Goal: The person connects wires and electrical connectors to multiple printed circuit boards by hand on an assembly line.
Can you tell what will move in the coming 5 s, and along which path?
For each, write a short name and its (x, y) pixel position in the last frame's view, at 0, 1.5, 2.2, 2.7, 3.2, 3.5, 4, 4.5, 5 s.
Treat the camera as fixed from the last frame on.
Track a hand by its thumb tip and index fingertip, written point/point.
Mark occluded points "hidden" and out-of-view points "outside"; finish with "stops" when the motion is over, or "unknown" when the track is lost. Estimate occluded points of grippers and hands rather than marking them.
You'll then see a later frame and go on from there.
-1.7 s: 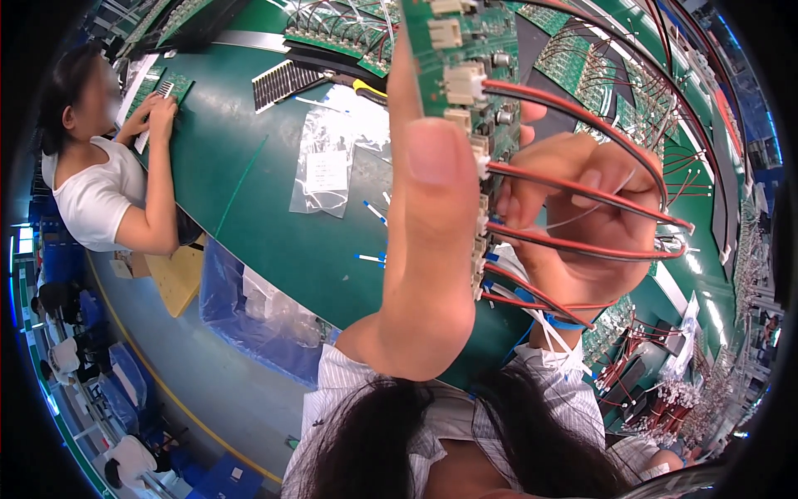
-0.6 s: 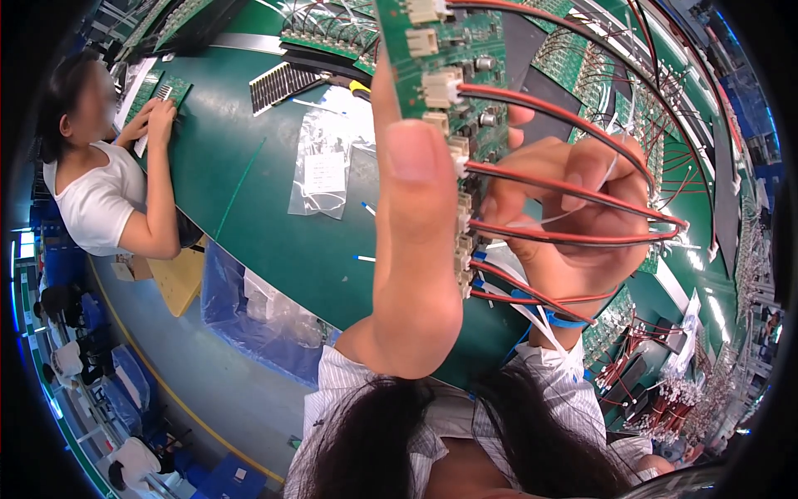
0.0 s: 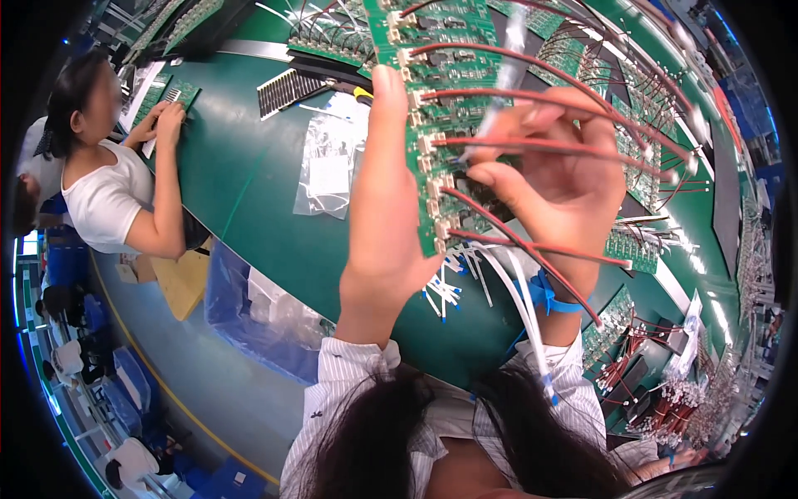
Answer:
green circuit board panel with red-black wires: (443, 81) (445, 85) (302, 84) (268, 105) (274, 106) (304, 112) (321, 133) (424, 55) (415, 47)
white ribbon cable with blue tips: (511, 69) (492, 70) (406, 174) (362, 196) (368, 226) (390, 250) (406, 345) (472, 253) (465, 201)
white ribbon cable with blue tips: hidden hidden hidden hidden (487, 167) (546, 121) (545, 154) (539, 148) (508, 119)
left hand: (382, 105)/(458, 66) (385, 73)/(465, 75) (237, 83)/(340, 46) (192, 115)/(281, 53) (191, 117)/(296, 53) (206, 108)/(333, 50) (211, 169)/(313, 69) (316, 130)/(375, 65) (330, 86)/(432, 50)
right hand: (477, 171)/(530, 117) (448, 153)/(458, 143) (464, 196)/(462, 185) (420, 219)/(428, 211) (485, 227)/(475, 210) (531, 194)/(548, 156) (543, 160)/(555, 125) (442, 154)/(463, 129) (446, 132)/(462, 115)

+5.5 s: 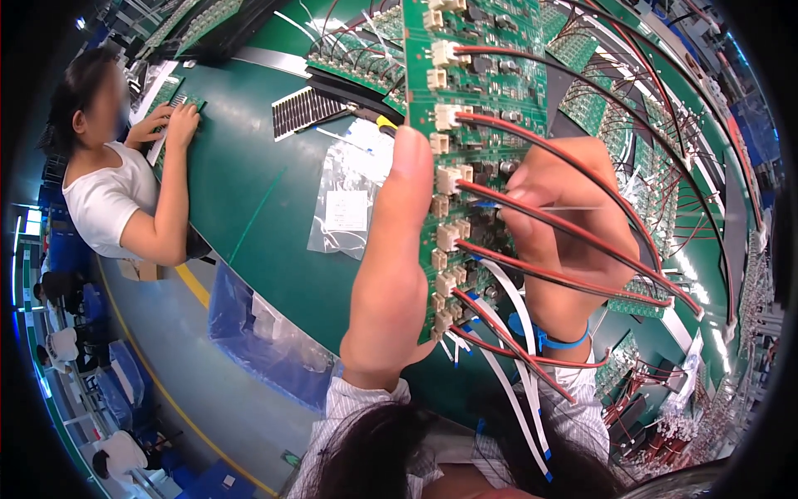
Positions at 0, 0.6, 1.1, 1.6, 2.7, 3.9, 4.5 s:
green circuit board panel with red-black wires: (480, 112) (479, 118) (478, 116) (474, 119) (458, 132) hidden (463, 137)
white ribbon cable with blue tips: (520, 302) (520, 300) (522, 293) (533, 291) (534, 294) hidden (529, 294)
white ribbon cable with blue tips: (567, 208) (565, 213) (560, 206) (570, 186) (577, 198) (574, 183) (587, 192)
left hand: (377, 139)/(501, 115) (369, 148)/(492, 107) (364, 155)/(476, 116) (386, 159)/(455, 94) (354, 174)/(455, 115) unknown
right hand: (498, 210)/(520, 191) (499, 209)/(519, 183) (498, 207)/(512, 190) (492, 195)/(505, 178) (488, 205)/(505, 192) (485, 202)/(495, 187) (494, 204)/(509, 193)

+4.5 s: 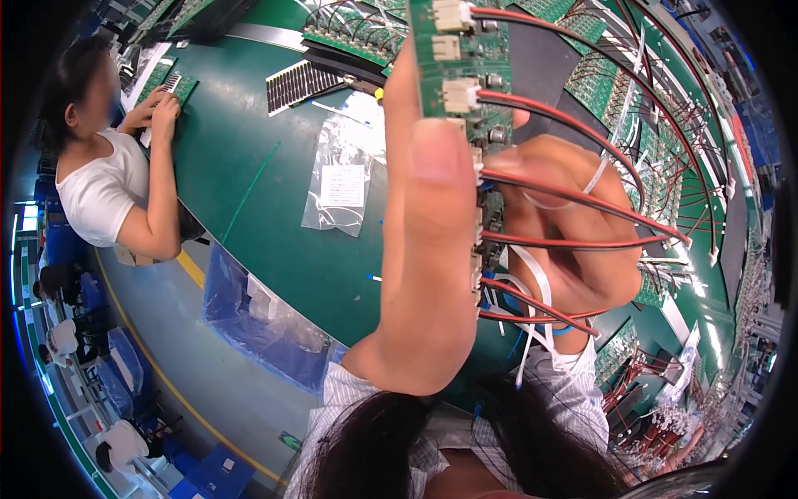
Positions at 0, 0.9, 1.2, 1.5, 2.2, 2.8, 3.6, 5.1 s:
green circuit board panel with red-black wires: (469, 100) (468, 98) (456, 94) (467, 89) (458, 86) (482, 87) (472, 92) (225, 169)
white ribbon cable with blue tips: (541, 277) (545, 273) (535, 264) (537, 263) (539, 264) (540, 267) (519, 281) (316, 289)
white ribbon cable with blue tips: (601, 168) (590, 154) (568, 135) (581, 153) (590, 160) (596, 170) (594, 101) hidden
left hand: (429, 133)/(445, 43) (358, 133)/(459, 91) (419, 215)/(440, 66) (376, 110)/(446, 64) (385, 102)/(452, 54) (403, 136)/(433, 57) (353, 161)/(460, 46) (127, 173)/(224, 62)
right hand: (500, 177)/(518, 165) (480, 182)/(504, 166) (467, 185)/(480, 161) (489, 167)/(494, 145) (483, 175)/(492, 144) (515, 176)/(534, 156) (554, 104)/(542, 97) (457, 264)/(468, 256)

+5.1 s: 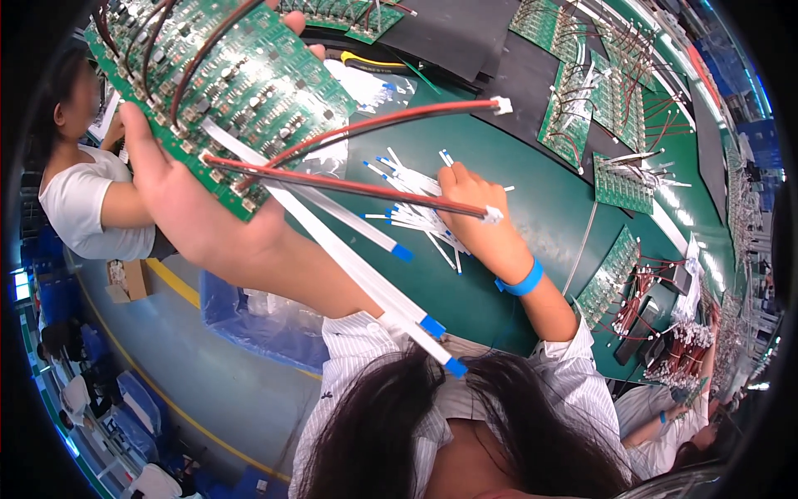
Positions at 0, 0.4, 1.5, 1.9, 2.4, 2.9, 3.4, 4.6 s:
green circuit board panel with red-black wires: (224, 87) (226, 82) (382, 24) (484, 14) (514, 6) (511, 9) (507, 5) (503, 13)
white ribbon cable with blue tips: (312, 193) (315, 188) (452, 191) (536, 164) (571, 161) (572, 157) (568, 152) (563, 144)
white ribbon cable with blue tips: hidden (462, 182) (562, 81) (575, 78) (594, 74) (597, 81) (604, 79) (579, 24)
left hand: (143, 79)/(223, 12) (119, 105)/outside (262, 12)/outside (403, 24)/outside (463, 25)/outside (412, 18)/(515, 2) (407, 17)/outside (486, 49)/outside
right hand: (443, 199)/(452, 188) (449, 204)/(456, 192) (570, 82)/(563, 66) (565, 81)/(590, 60) (521, 92)/(573, 57) (504, 85)/(572, 67) (502, 85)/(580, 68) (505, 84)/(556, 25)

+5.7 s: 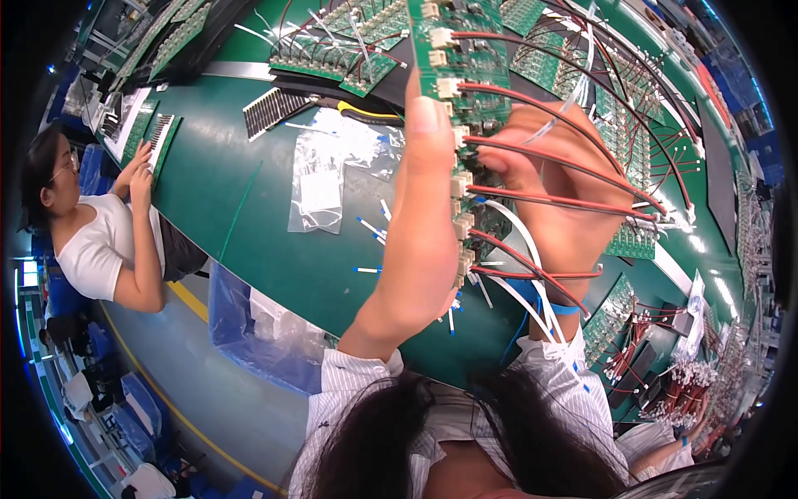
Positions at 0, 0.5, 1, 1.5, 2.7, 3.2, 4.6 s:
green circuit board panel with red-black wires: (468, 97) (430, 95) (359, 90) (190, 157) (578, 295) (486, 130) (461, 109)
white ribbon cable with blue tips: (527, 240) (510, 240) (415, 236) (258, 270) (549, 452) (544, 307) (526, 252)
white ribbon cable with blue tips: (574, 100) (563, 97) hidden hidden (603, 352) (567, 224) (562, 137)
left hand: (415, 128)/(434, 65) (357, 131)/(429, 88) (300, 110)/(376, 77) (131, 198)/(195, 113) (400, 362)/(583, 296) (408, 185)/(483, 106) (359, 124)/(457, 77)
right hand: (484, 157)/(493, 138) (452, 168)/(460, 151) (462, 147)/(458, 119) (368, 473)/(374, 467) (556, 364)/(587, 337) (494, 232)/(520, 201) (484, 193)/(497, 152)

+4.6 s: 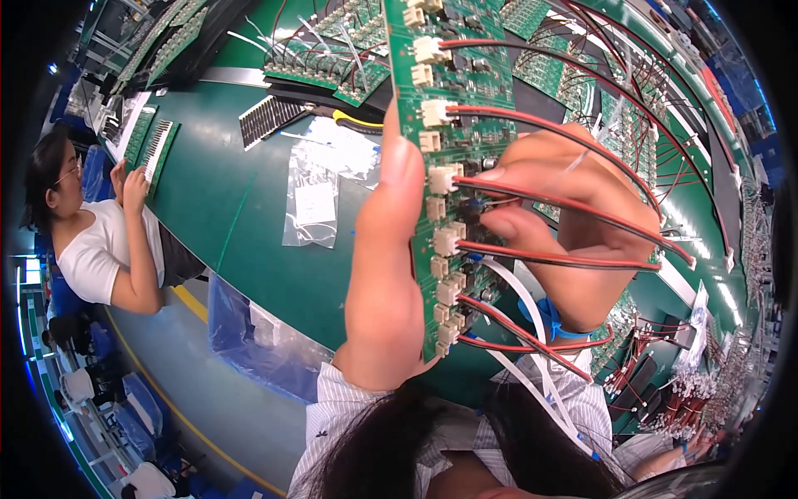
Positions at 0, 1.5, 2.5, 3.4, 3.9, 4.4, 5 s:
green circuit board panel with red-black wires: (461, 131) (461, 122) (467, 126) (500, 128) (508, 125) (505, 128) (502, 129)
white ribbon cable with blue tips: (527, 299) (542, 287) (536, 285) (546, 305) (553, 305) (553, 302) (553, 298)
white ribbon cable with blue tips: (576, 162) (582, 136) (586, 143) hidden hidden (609, 167) (610, 163)
left hand: (344, 148)/(458, 92) (381, 151)/(473, 93) (380, 141)/(466, 96) (406, 206)/(493, 118) (417, 206)/(494, 114) (404, 217)/(504, 132) (410, 192)/(494, 100)
right hand: (486, 221)/(502, 179) (487, 190)/(504, 166) (503, 190)/(519, 154) (530, 158)/(541, 136) (522, 165)/(533, 147) (515, 163)/(537, 140) (516, 164)/(531, 143)

